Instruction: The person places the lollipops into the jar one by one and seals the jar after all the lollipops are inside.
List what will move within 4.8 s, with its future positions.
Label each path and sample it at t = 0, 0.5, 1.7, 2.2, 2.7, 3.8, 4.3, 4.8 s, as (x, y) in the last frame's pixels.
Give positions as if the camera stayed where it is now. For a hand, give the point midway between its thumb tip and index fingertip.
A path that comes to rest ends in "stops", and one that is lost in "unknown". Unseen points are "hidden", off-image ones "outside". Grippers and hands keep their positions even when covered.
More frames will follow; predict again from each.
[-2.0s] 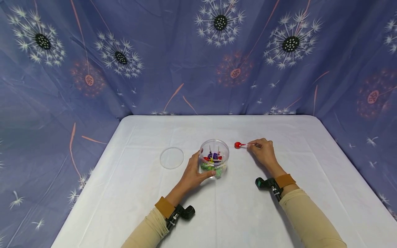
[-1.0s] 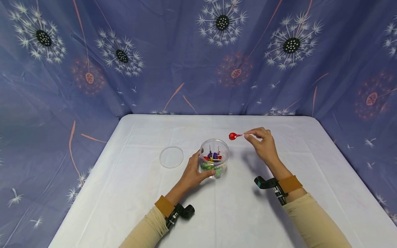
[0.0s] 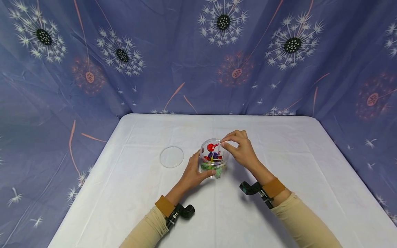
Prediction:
right hand: (225, 143) (217, 145) (234, 145) (226, 157) (223, 158) stops

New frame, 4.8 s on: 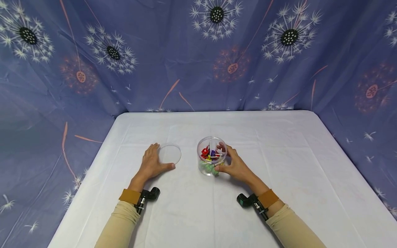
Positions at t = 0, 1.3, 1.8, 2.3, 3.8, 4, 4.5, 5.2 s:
clear round jar lid: (169, 154) (166, 139) (168, 138) (169, 139) (174, 141) (177, 141) (189, 140) (212, 147)
left hand: (169, 154) (167, 140) (168, 137) (170, 139) (176, 139) (180, 137) (190, 139) (211, 147)

